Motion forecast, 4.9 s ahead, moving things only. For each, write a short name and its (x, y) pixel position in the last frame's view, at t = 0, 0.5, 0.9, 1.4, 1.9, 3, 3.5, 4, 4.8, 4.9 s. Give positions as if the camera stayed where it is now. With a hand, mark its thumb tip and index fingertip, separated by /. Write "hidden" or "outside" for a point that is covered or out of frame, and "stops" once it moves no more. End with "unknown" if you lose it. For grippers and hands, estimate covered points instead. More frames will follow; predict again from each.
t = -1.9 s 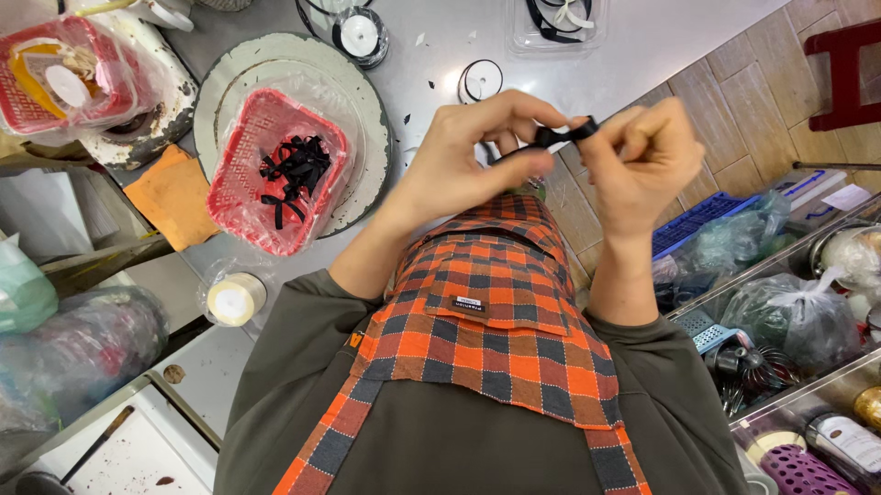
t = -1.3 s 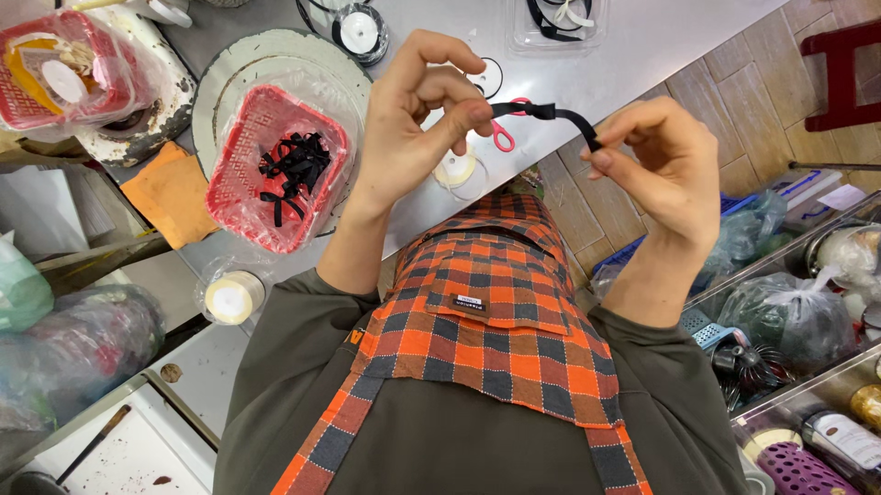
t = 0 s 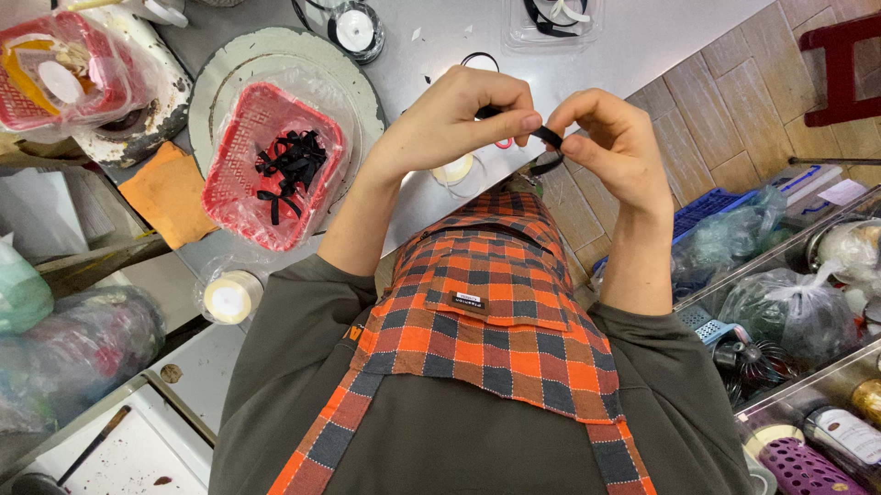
black ribbon: (546, 136) (605, 135) (574, 106) (574, 112) (588, 142) (568, 158) (593, 190) (585, 152) (595, 129) (590, 130)
left hand: (541, 122)/(524, 134) (538, 154)/(531, 153) (550, 118)/(566, 105) (554, 125)/(570, 106) (563, 164)/(588, 138) (564, 139)/(555, 120) (581, 198)/(549, 171) (522, 124)/(526, 117) (579, 158)/(556, 88) (574, 150)/(554, 85)
right hand: (561, 139)/(555, 130) (711, 117)/(661, 142) (603, 131)/(605, 122) (595, 139)/(603, 118) (597, 133)/(589, 130) (597, 162)/(581, 159) (588, 193)/(634, 188) (610, 176)/(636, 167) (608, 167)/(636, 101) (592, 141)/(609, 108)

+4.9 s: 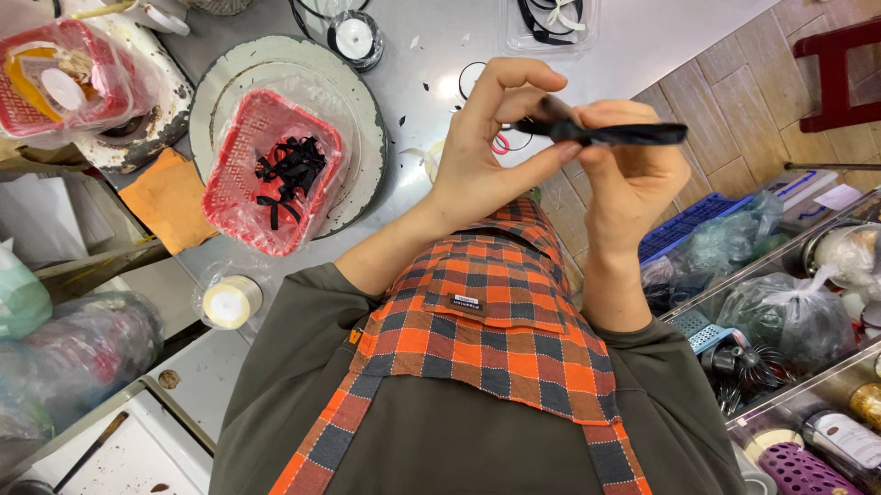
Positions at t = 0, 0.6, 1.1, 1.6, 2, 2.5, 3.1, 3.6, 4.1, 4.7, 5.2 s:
black ribbon: (585, 133) (506, 142) (504, 144) (504, 118) (539, 121) (550, 127) (550, 127) (555, 124) (555, 119) (571, 117) (580, 131)
left hand: (570, 153)/(549, 89) (491, 90)/(495, 67) (475, 326)/(456, 323) (489, 394)/(461, 403) (494, 140)/(504, 84) (520, 114)/(532, 86) (522, 113)/(533, 89) (527, 112)/(534, 88) (522, 110)/(518, 100) (546, 132)/(527, 73) (516, 169)/(486, 127)
right hand: (588, 144)/(604, 112) (558, 99)/(567, 87) (480, 179)/(502, 172) (501, 138)/(509, 134) (536, 135)/(539, 115) (547, 134)/(568, 117) (560, 137)/(584, 99) (572, 111)/(583, 101) (595, 92)/(604, 80) (622, 73)/(644, 60) (604, 78)/(657, 64)

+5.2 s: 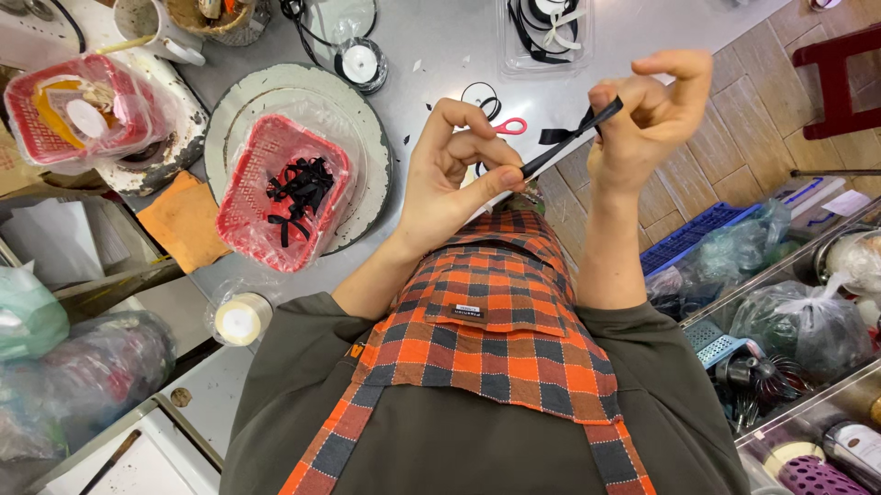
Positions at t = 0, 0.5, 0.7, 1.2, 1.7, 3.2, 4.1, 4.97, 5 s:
black ribbon: (573, 135) (556, 135) (554, 135) (553, 137) (560, 134) (550, 138) (554, 130) (567, 92) (566, 92)
left hand: (514, 175)/(485, 135) (527, 136)/(541, 103) (523, 126)/(544, 96) (526, 126)/(518, 117) (530, 123)/(510, 114) (517, 122)/(507, 95) (524, 123)/(511, 127) (548, 131)/(535, 107) (555, 135)/(544, 110)
right hand: (598, 88)/(649, 73) (565, 105)/(604, 154) (559, 111)/(593, 140) (569, 117)/(608, 136) (586, 113)/(615, 166) (574, 151)/(588, 104) (580, 117)/(607, 158) (570, 104)/(576, 112) (570, 106)/(575, 114)

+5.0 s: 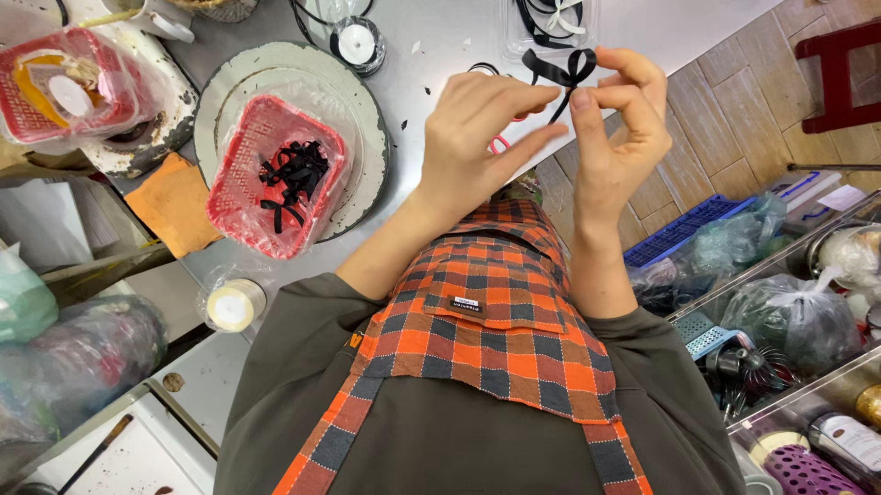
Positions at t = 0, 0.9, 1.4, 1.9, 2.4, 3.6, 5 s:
black ribbon: (570, 81) (576, 105) (566, 72) (509, 41) (474, 38) (431, 66) hidden
pink-handled scissors: (498, 139) (498, 139) (498, 139) (506, 134) (525, 158) (520, 137) (486, 133)
left hand: (558, 126)/(548, 100) (531, 95)/(549, 72) (544, 123)/(539, 65) (502, 83)/(502, 61) (474, 58)/(468, 11) (440, 119)/(419, 59) (495, 57)/(497, 75)
right hand: (573, 95)/(578, 104) (578, 118)/(588, 108) (597, 100)/(598, 68) (510, 153)/(515, 124) (536, 177)/(542, 151) (537, 169)/(537, 132) (577, 14)/(572, 14)

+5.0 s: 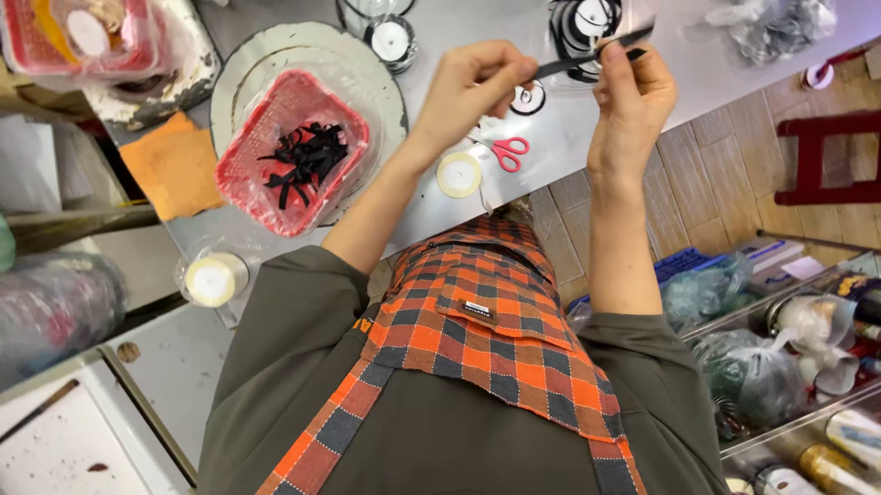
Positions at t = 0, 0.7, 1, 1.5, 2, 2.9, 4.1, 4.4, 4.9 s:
black ribbon: (585, 58) (560, 97) (586, 117) (574, 127) (587, 131) (596, 134) (592, 149) (599, 148) (576, 133)
left hand: (532, 67)/(529, 86) (517, 87)/(512, 100) (520, 108)/(514, 126) (553, 135)/(561, 123) (573, 139)/(588, 122) (586, 145)/(604, 117) (581, 134)/(583, 102) (584, 146)/(576, 120) (557, 121)/(558, 122)
right hand: (613, 44)/(607, 44) (604, 96)/(594, 109) (677, 124)/(642, 129) (594, 147)/(598, 130) (600, 125)/(583, 127) (602, 136)/(593, 130) (582, 157)/(590, 146) (605, 144)/(624, 146) (590, 146)/(601, 144)

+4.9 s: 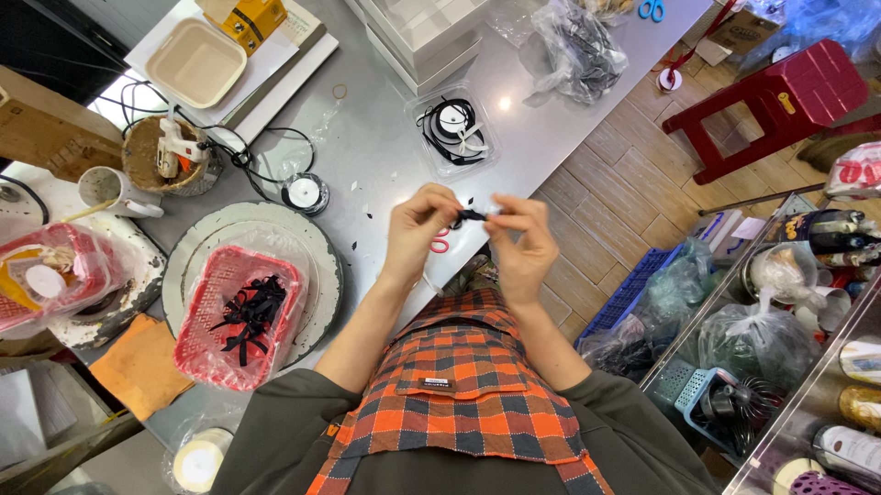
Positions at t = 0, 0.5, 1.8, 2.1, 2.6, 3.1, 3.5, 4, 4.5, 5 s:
black ribbon: (471, 216) (465, 220) (477, 205) (499, 198) (510, 215) (498, 227) (491, 222) (498, 222) (499, 216) (509, 214)
left hand: (454, 210)/(456, 211) (478, 228)/(464, 193) (471, 215)/(454, 181) (478, 224)/(470, 182) (485, 229)/(493, 196) (482, 221)/(486, 207) (472, 209)/(475, 197) (476, 218)/(479, 204) (474, 214)/(477, 194) (467, 215)/(455, 186)
right hand: (483, 223)/(491, 218) (502, 211)/(507, 211) (481, 213)/(483, 210) (503, 201)/(508, 208) (511, 222)/(522, 214) (491, 229)/(511, 229) (513, 220)/(508, 207) (504, 206)/(504, 197) (522, 206)/(527, 201) (526, 200)/(538, 198)

